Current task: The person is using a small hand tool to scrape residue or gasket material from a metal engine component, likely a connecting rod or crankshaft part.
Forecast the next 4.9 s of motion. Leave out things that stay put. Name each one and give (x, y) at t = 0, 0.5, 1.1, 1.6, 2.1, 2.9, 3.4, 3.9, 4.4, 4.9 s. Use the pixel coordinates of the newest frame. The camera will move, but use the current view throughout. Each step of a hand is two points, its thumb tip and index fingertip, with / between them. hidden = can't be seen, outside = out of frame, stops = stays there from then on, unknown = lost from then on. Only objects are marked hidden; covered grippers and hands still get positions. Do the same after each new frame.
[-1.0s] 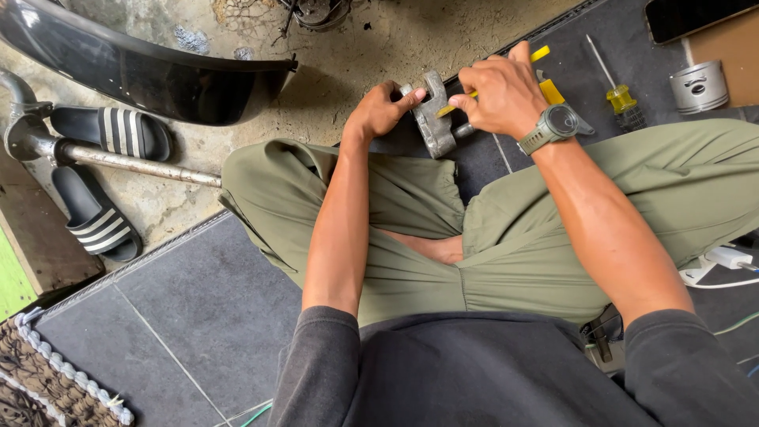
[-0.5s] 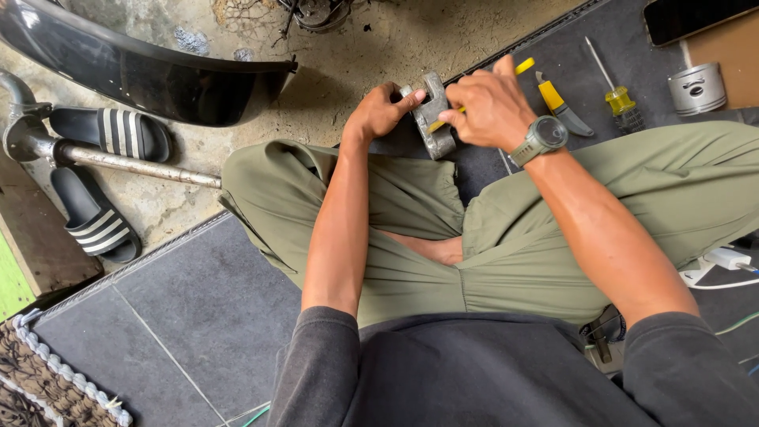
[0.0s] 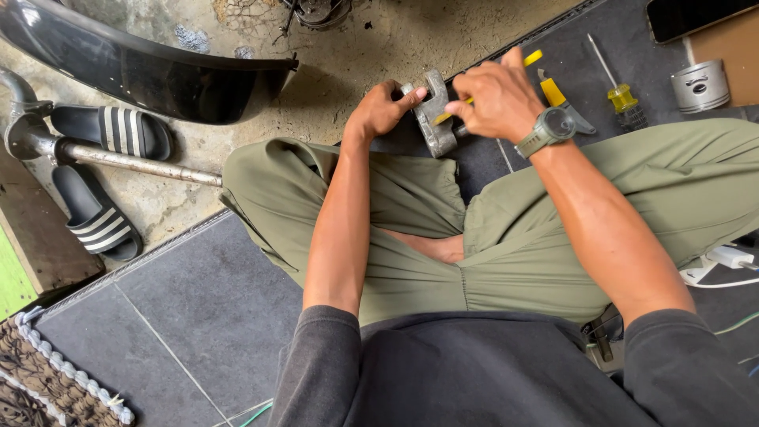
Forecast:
thin yellow hand tool: (487, 88) (496, 84) (485, 91) (495, 84) (486, 95) (480, 101) (490, 92) (495, 87) (485, 98) (483, 99)
right hand: (447, 107)/(472, 108) (455, 103)/(480, 104) (445, 112)/(471, 113) (457, 103)/(484, 102) (445, 116)/(470, 115) (442, 124)/(469, 119) (452, 111)/(476, 113) (456, 108)/(483, 107) (446, 120)/(471, 118) (445, 118)/(470, 119)

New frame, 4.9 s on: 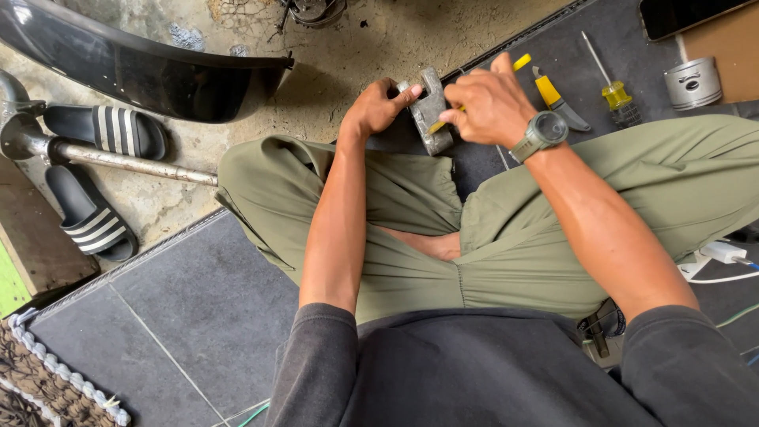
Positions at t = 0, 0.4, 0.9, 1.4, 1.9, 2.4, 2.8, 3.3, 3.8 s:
right hand: (441, 115)/(466, 115) (445, 117)/(469, 114) (452, 105)/(478, 104) (445, 114)/(472, 115) (438, 127)/(464, 122) (448, 107)/(475, 108) (446, 110)/(471, 109) (449, 106)/(477, 103) (444, 108)/(470, 110)

